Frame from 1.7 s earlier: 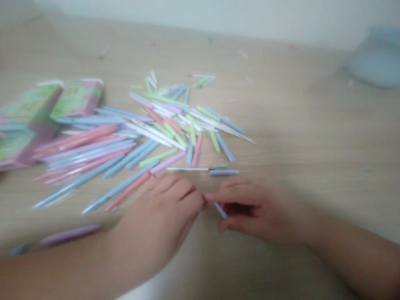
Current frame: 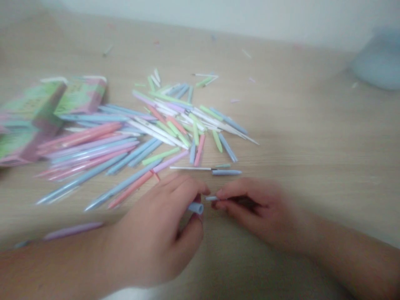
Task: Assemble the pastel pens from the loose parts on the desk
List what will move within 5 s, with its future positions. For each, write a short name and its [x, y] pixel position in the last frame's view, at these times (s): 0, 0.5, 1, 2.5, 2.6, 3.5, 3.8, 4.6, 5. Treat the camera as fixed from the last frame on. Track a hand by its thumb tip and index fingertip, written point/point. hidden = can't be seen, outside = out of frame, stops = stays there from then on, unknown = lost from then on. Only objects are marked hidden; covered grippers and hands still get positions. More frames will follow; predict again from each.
blue pen barrel: [196, 208] [188, 209] [189, 208] [196, 212] [198, 215] [188, 213] [182, 212] [209, 213] [210, 208]
small blue plunger piece: [212, 198] [223, 205] [216, 201] [223, 228] [215, 225] hidden hidden hidden hidden
blue pen tip section: [226, 172] [226, 172] [226, 172] [226, 172] [226, 172] [220, 171] [224, 170] [225, 217] [219, 210]
left hand: [196, 213]/[209, 201] [198, 205]/[204, 208] [196, 204]/[203, 208] [194, 208]/[211, 199] [193, 214]/[212, 205] [192, 204]/[184, 231] [173, 205]/[192, 218] [199, 210]/[222, 206] [200, 211]/[222, 197]
right hand: [218, 206]/[215, 205] [223, 220]/[213, 208] [227, 206]/[224, 207] [228, 252]/[227, 236] [221, 247]/[218, 240] [224, 176]/[220, 175] [228, 172]/[223, 171] [234, 232]/[230, 228] [242, 221]/[227, 217]

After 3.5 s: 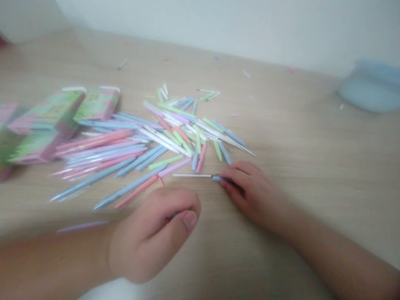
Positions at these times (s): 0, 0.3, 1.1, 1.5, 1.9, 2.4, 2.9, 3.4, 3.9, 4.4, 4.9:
blue pen barrel: [190, 215] [186, 212] [208, 216] [209, 213] [206, 204] [202, 228] [203, 228] [209, 232] [216, 205] [210, 202] [205, 204]
blue pen tip section: [219, 178] [223, 178] [223, 220] [218, 214] [269, 201] [230, 169] [234, 168] stops
left hand: [195, 206]/[186, 231] [181, 204]/[194, 220] [199, 213]/[221, 211] [200, 215]/[221, 203] [198, 207]/[214, 202] [207, 231]/[215, 230] [205, 233]/[196, 244] [212, 236]/[209, 242] [193, 214]/[217, 193] [199, 204]/[209, 202] [202, 207]/[212, 196]
right hand: [223, 184]/[219, 182] [227, 180]/[222, 179] [230, 233]/[227, 228] [238, 223]/[225, 220] [250, 198]/[248, 195] [232, 173]/[224, 167] [231, 170]/[226, 161] [211, 139]/[212, 146] [212, 140]/[211, 143] [229, 164]/[219, 155] [241, 202]/[234, 201]

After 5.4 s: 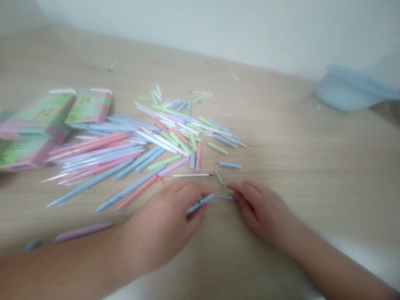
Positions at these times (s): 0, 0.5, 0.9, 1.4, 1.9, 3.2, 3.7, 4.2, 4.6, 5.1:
white ink refill: [193, 175] [193, 175] [193, 175] [189, 178] [217, 197] [224, 199] [226, 202] [225, 186] [222, 187] [213, 196]
left hand: [202, 205]/[214, 195] [190, 210]/[208, 200] [196, 212]/[195, 218] [203, 210]/[209, 206] [185, 210]/[204, 204] [190, 202]/[206, 199] [194, 205]/[210, 202] [202, 206]/[204, 184] [201, 210]/[207, 201] [203, 213]/[197, 221]
right hand: [238, 196]/[225, 188] [238, 204]/[229, 198] [237, 189]/[221, 185] [218, 177]/[214, 181] [242, 200]/[230, 204] [237, 204]/[226, 173] [236, 212]/[228, 182] [240, 191]/[237, 199] [235, 200]/[225, 190] [238, 208]/[232, 213]

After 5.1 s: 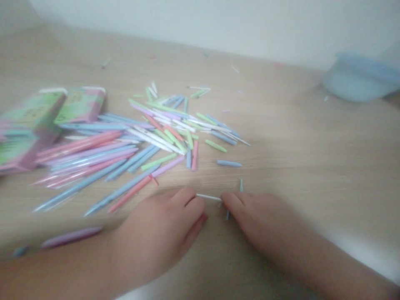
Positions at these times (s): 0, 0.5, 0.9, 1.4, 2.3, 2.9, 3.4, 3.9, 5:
blue pen barrel: hidden hidden hidden hidden hidden [214, 182] [211, 191] [208, 193] [214, 204]
small blue plunger piece: [228, 214] [228, 214] [228, 214] [231, 202] [236, 181] [234, 190] [237, 189] [242, 190] [249, 199]
white ink refill: [210, 197] [235, 201] [219, 207] [218, 210] [239, 160] [241, 196] [263, 212] [293, 194] [315, 234]
left hand: [199, 215]/[193, 224] [198, 216]/[194, 223] [198, 216]/[196, 219] [195, 214]/[193, 213] [212, 211]/[213, 214] [229, 176]/[229, 188] [234, 189]/[225, 198] [228, 189]/[223, 197] [234, 204]/[229, 213]
right hand: [238, 209]/[231, 214] [236, 205]/[246, 214] [221, 220]/[235, 210] [225, 211]/[236, 209] [238, 170]/[233, 189] [228, 199]/[233, 190] [232, 202]/[227, 195] [243, 186]/[244, 188] [250, 199]/[251, 201]

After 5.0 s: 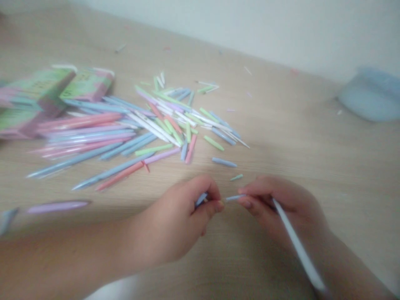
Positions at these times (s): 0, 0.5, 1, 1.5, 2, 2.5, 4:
blue pen barrel: [201, 199] [202, 203] [202, 205] [201, 206] [204, 214] [203, 216] [200, 209]
small blue plunger piece: [234, 197] [232, 204] [231, 205] [232, 210] [233, 219] [231, 222] [236, 217]
white ink refill: [297, 243] [283, 252] [255, 252] [294, 249] [280, 208] [276, 214] [275, 263]
left hand: [221, 202]/[214, 211] [219, 204]/[215, 213] [226, 207]/[218, 212] [222, 207]/[220, 218] [217, 216]/[222, 228] [216, 219]/[221, 232] [225, 213]/[218, 231]
right hand: [238, 198]/[238, 201] [235, 212]/[235, 209] [228, 212]/[226, 216] [233, 213]/[223, 208] [231, 223]/[233, 220] [229, 231]/[238, 229] [240, 225]/[226, 213]

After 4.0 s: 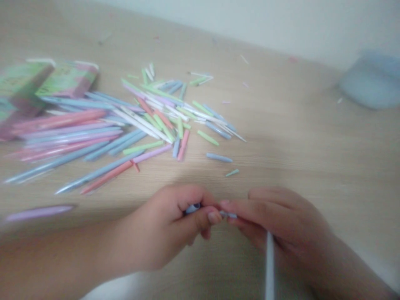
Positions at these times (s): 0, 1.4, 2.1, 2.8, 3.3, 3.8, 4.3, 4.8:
blue pen barrel: [193, 208] [202, 210] [185, 221] hidden hidden hidden hidden hidden
white ink refill: [270, 264] [236, 261] [244, 221] [217, 218] [219, 221] [232, 208] [234, 219] [233, 205]
left hand: [218, 211]/[212, 229] [213, 229]/[220, 179] [195, 222]/[225, 188] [195, 230]/[220, 183] [206, 219]/[225, 192] [199, 209]/[221, 185] [210, 221]/[210, 235] [206, 214]/[221, 214]
right hand: [234, 223]/[219, 212] [225, 263]/[231, 241] [265, 220]/[272, 235] [228, 222]/[241, 238] [223, 228]/[232, 238] [233, 212]/[232, 209] [221, 225]/[224, 228] [228, 176]/[226, 155]

